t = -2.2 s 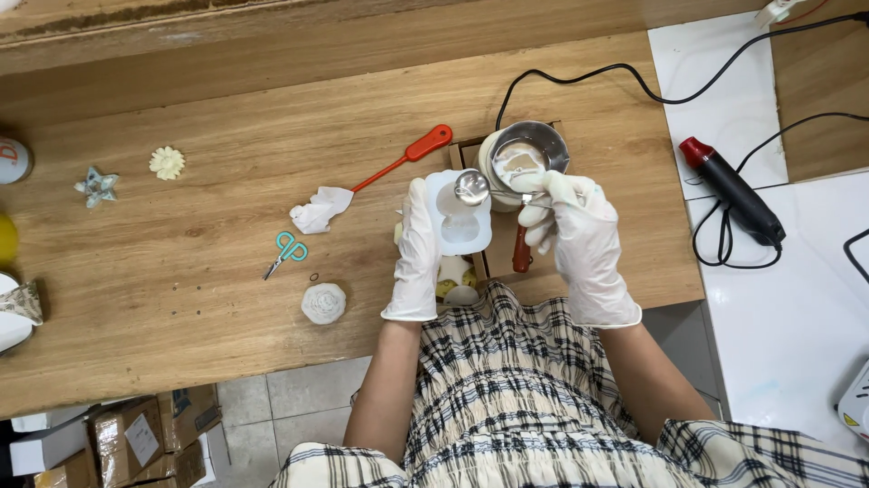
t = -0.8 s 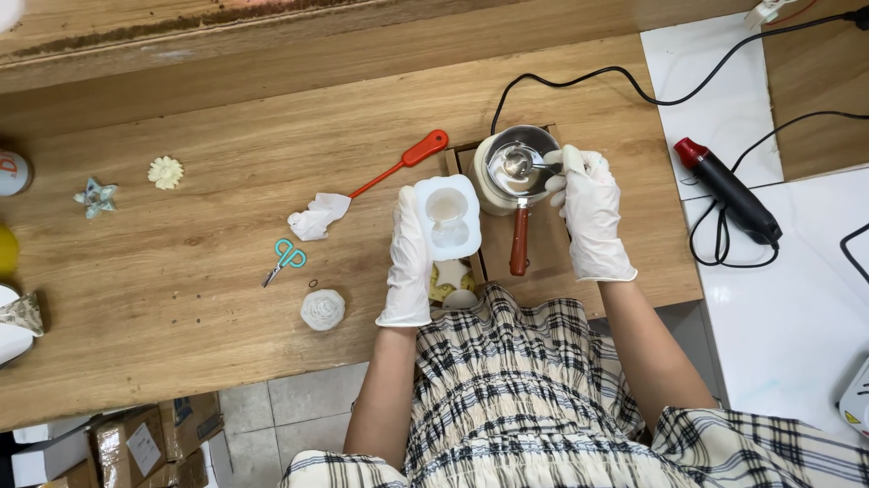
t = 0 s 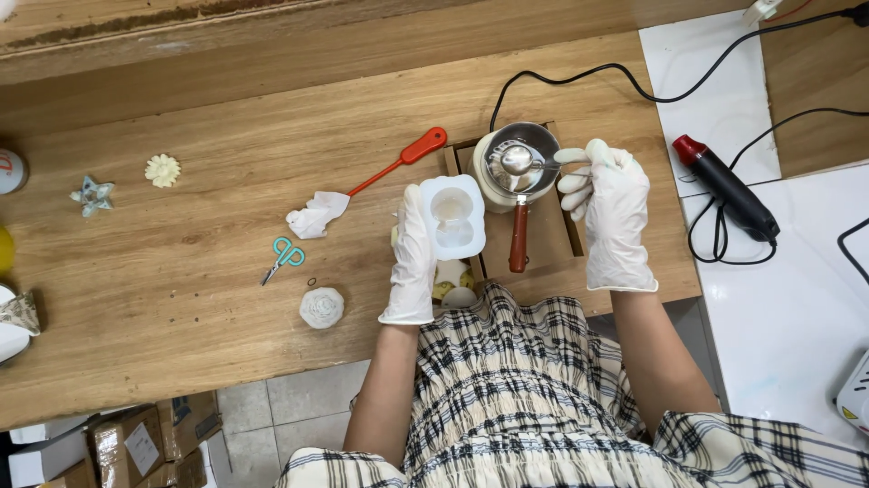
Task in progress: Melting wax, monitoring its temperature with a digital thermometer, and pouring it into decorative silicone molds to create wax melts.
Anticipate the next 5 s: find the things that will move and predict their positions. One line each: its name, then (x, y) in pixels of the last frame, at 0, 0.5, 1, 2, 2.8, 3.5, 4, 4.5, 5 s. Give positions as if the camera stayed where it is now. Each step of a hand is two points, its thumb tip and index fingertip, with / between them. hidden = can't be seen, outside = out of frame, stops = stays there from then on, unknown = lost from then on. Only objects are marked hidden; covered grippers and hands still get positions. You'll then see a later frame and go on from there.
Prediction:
translucent white silicone mold: (452, 217) (451, 217) (450, 221) (404, 210) (406, 214) (441, 217) (425, 224) (372, 253) (365, 262)
metal measuring spoon: (531, 161) (535, 163) (479, 194) (532, 161) (539, 162) (455, 199) (458, 200) (544, 172) (535, 174)
left hand: (406, 193)/(426, 189) (404, 194)/(426, 189) (405, 195)/(422, 190) (371, 183)/(395, 179) (371, 187)/(404, 180) (405, 191)/(423, 186) (388, 201)/(409, 193) (347, 232)/(367, 225) (339, 250)/(356, 255)
right hand: (596, 143)/(567, 159) (585, 149)/(566, 160) (537, 172)/(511, 184) (569, 150)/(554, 154) (606, 148)/(574, 157) (489, 205)/(475, 196) (509, 218)/(496, 207) (601, 173)/(571, 173) (591, 171)/(565, 175)

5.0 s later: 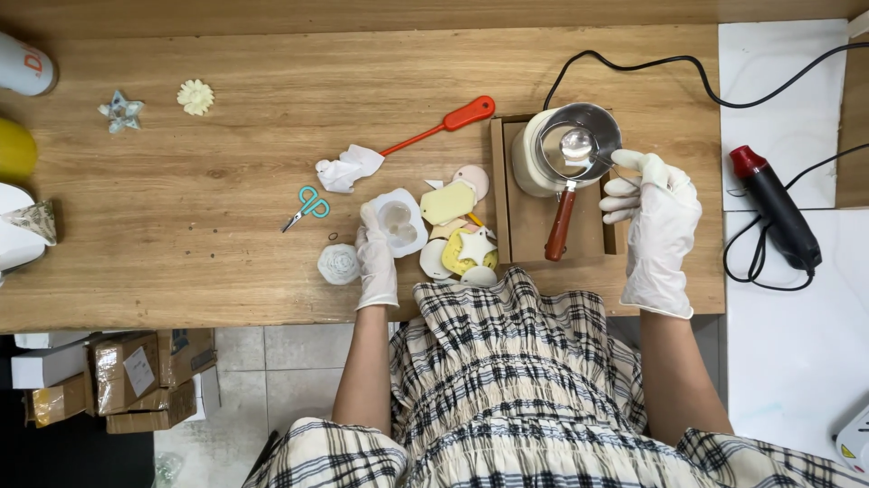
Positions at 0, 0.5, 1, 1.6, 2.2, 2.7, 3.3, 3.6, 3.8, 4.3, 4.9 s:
metal measuring spoon: (589, 153) (597, 156) (583, 151) (582, 148) (539, 156) (424, 210) (402, 211) (402, 206) (402, 209) (456, 160) (608, 138)
pale green wax tag: (447, 203) (447, 203) (447, 203) (447, 203) (447, 203) (447, 203) (447, 203) (447, 203) (447, 203) (447, 203) (436, 188)
left hand: (365, 209)/(379, 217) (359, 205)/(370, 211) (361, 206)/(357, 219) (377, 208)/(332, 208) (289, 293)/(328, 278) (244, 238)/(266, 216) (379, 280)/(395, 252) (394, 269)/(400, 244) (401, 257)/(404, 251) (398, 262)/(407, 239) (478, 191)/(476, 190)
right hand: (653, 157)/(621, 158) (654, 160)/(624, 158) (627, 147)/(604, 149) (642, 150)/(614, 152) (609, 151)/(573, 155) (464, 194)/(449, 204) (430, 242)/(407, 218) (434, 244)/(405, 216) (435, 242)/(407, 212) (519, 169)/(494, 168) (676, 153)/(641, 146)

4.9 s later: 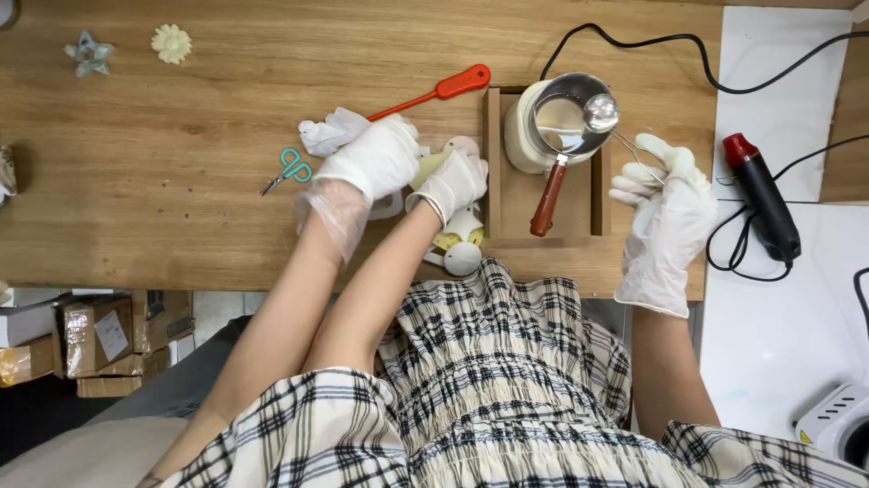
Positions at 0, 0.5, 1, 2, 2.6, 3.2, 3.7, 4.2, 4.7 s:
metal measuring spoon: (614, 129) (607, 126) (601, 138) (605, 139) (432, 191) (403, 202) (403, 194) (598, 130) (597, 132)
pale green wax tag: (429, 168) (425, 155) stops
left hand: (473, 175)/(471, 173) (431, 196)/(436, 187) (318, 248)/(331, 228) (276, 257)/(293, 249) (354, 264)/(367, 263) (367, 277)/(371, 277) (388, 247)/(368, 224) (400, 236)/(364, 210) (401, 241)/(361, 216)
right hand: (683, 150)/(647, 140) (675, 141)/(636, 133) (666, 144)/(633, 137) (683, 135)/(645, 136) (492, 176)/(466, 189) (439, 205)/(425, 203) (427, 230)/(415, 203) (675, 152)/(640, 139) (647, 137)/(624, 128)

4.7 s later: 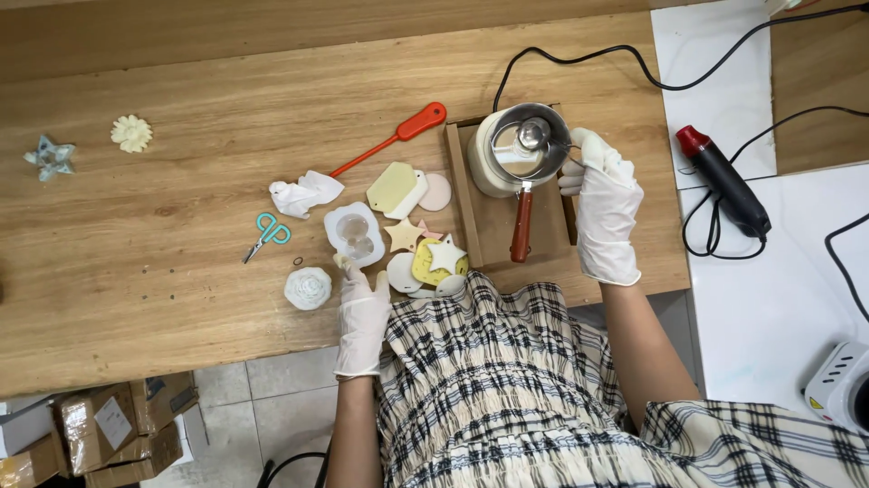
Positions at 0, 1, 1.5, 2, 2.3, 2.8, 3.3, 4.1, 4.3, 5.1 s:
metal measuring spoon: (547, 141) (416, 195) (383, 220) (372, 219) (385, 217) (570, 132) (560, 134) (406, 211) (383, 214) (373, 221)
left hand: (384, 273)/(341, 256) (377, 280)/(342, 257) (370, 295)/(340, 270) (373, 292)/(346, 266) (381, 284)/(353, 254) (388, 282)/(346, 248) (396, 289)/(320, 253) (381, 297)/(248, 313) (377, 304)/(252, 311) (388, 308)/(247, 313)
right hand: (593, 139)/(572, 133) (471, 184)/(456, 186) (420, 218)/(418, 233) (403, 265)/(378, 231) (419, 219)/(415, 232) (612, 139)/(595, 130) (609, 135)/(592, 133) (455, 197)/(440, 201) (414, 208)/(408, 217) (412, 268)/(388, 244)

